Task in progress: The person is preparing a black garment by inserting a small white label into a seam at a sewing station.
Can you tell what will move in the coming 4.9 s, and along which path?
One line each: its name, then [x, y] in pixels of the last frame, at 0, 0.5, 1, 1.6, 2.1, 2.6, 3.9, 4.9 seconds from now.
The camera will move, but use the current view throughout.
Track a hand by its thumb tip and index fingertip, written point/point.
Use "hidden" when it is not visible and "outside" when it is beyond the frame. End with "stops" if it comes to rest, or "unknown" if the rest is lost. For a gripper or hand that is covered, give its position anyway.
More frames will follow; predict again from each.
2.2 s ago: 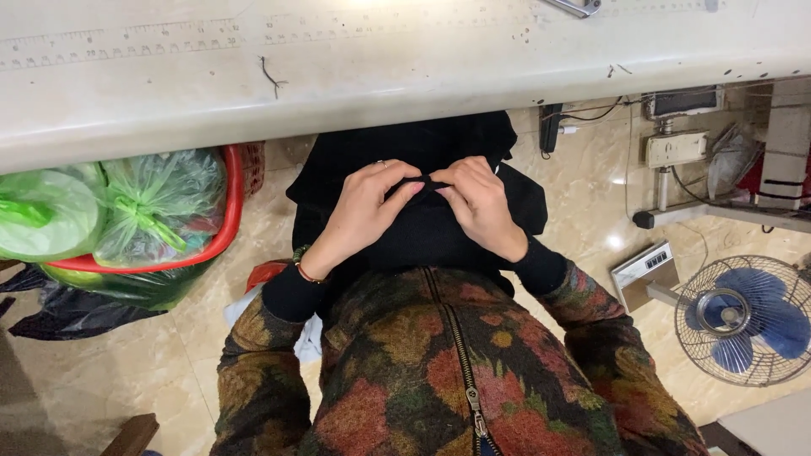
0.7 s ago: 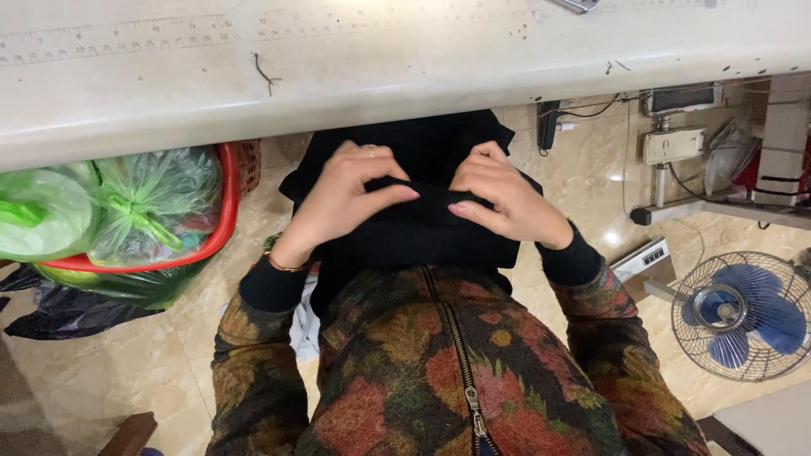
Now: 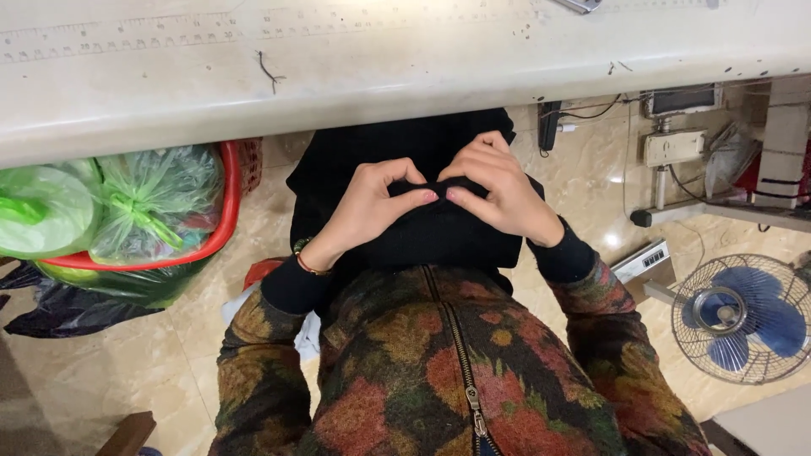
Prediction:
left hand: [433, 195]/[433, 193] [422, 188]/[425, 184] [407, 196]/[409, 207] [433, 206]/[419, 214] [421, 197]/[432, 195] [436, 208]/[445, 199] [426, 220]/[424, 215] [427, 198]/[431, 202]
right hand: [443, 189]/[439, 185] [454, 181]/[453, 173] [467, 193]/[464, 203] [440, 200]/[434, 195] [460, 193]/[456, 190] [453, 205]/[444, 205] [453, 174]/[448, 185] [439, 180]/[438, 172]

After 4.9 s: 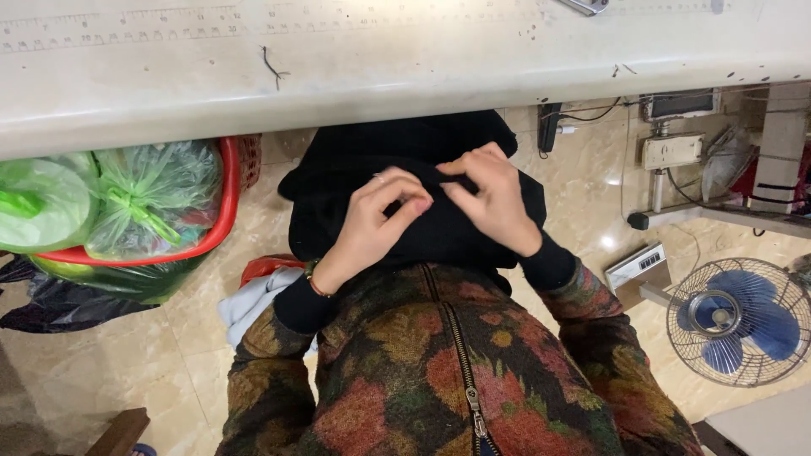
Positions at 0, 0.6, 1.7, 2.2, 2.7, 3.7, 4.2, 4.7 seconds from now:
small white label: hidden hidden hidden hidden [478, 162] [501, 161] hidden hidden
left hand: [428, 198]/[432, 202] [431, 192]/[429, 189] [425, 179]/[437, 173] [423, 171]/[429, 171] [376, 170]/[379, 171] [387, 177]/[394, 172] [401, 176]/[406, 173] [403, 188]/[410, 184]
right hand: [440, 180]/[440, 172] [445, 184]/[440, 176] [457, 163]/[452, 161] [451, 175]/[448, 154] [494, 136]/[494, 114] [497, 143]/[506, 145] [434, 180]/[435, 172] [436, 189]/[433, 179]

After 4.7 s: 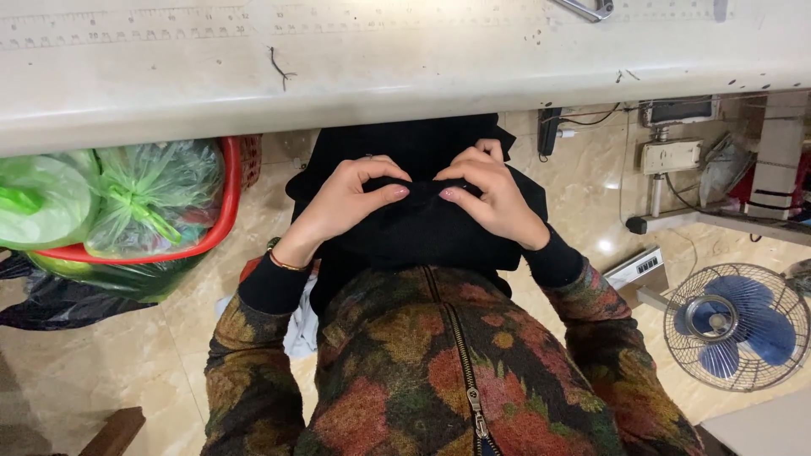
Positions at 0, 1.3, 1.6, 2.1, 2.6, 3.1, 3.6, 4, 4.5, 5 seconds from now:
left hand: [407, 189]/[414, 186] [422, 206]/[429, 202] [411, 197]/[424, 189] [415, 182]/[415, 176] [421, 199]/[424, 197] [416, 205]/[420, 205] [432, 223]/[431, 203] [450, 258]/[443, 246] [456, 254]/[439, 242] [443, 243]/[436, 221]
right hand: [439, 192]/[437, 181] [440, 198]/[438, 192] [424, 214]/[424, 206] [437, 186]/[433, 177] [434, 202]/[432, 191] [439, 218]/[440, 205] [445, 237]/[440, 222] [490, 264]/[481, 248] [456, 256]/[460, 247] [472, 242]/[475, 241]

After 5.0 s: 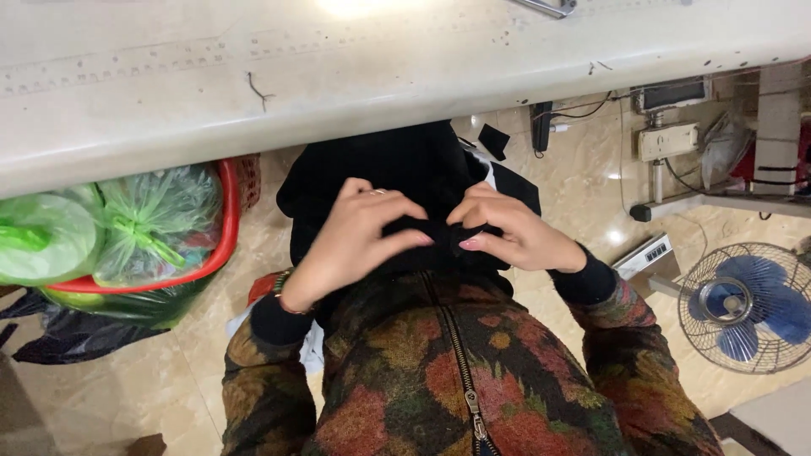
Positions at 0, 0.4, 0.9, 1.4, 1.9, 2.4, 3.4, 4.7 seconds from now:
black garment: [412, 203] [417, 202] [502, 226] [471, 234] [461, 217] [478, 205] [453, 206] [460, 219]
left hand: [432, 244]/[424, 223] [449, 241]/[448, 236] [544, 329]/[488, 256] [466, 204]/[464, 191] [478, 171]/[470, 170] [494, 114]/[463, 138] [455, 149]/[432, 177] [482, 185]/[481, 172]
right hand: [461, 241]/[464, 240] [465, 241]/[465, 239] [625, 281]/[580, 270] [477, 208]/[487, 204] [505, 178]/[516, 174] [524, 145]/[530, 126] [519, 114]/[518, 121] [483, 176]/[488, 169]

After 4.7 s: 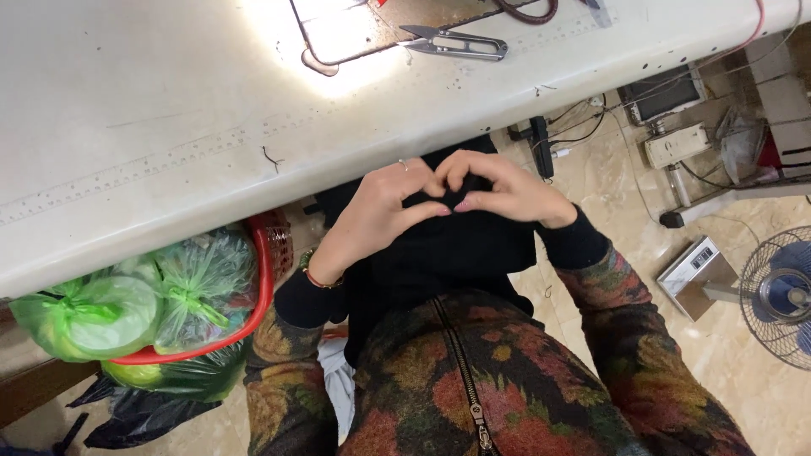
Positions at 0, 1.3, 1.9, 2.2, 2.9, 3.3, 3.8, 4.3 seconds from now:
black garment: [437, 241] [520, 230] [454, 230] [452, 232] [445, 246] [442, 242] [435, 243] [433, 245]
left hand: [448, 208]/[443, 198] [537, 232]/[573, 156] [517, 195]/[513, 184] [494, 199]/[483, 187] [483, 225]/[469, 218] [474, 194]/[462, 190] [469, 198]/[443, 215] [467, 197]/[431, 213]
right hand: [452, 202]/[454, 196] [758, 221]/[758, 206] [535, 181]/[545, 175] [531, 199]/[527, 191] [507, 220]/[516, 216] [492, 174]/[518, 138] [491, 186]/[509, 187] [499, 191]/[510, 191]

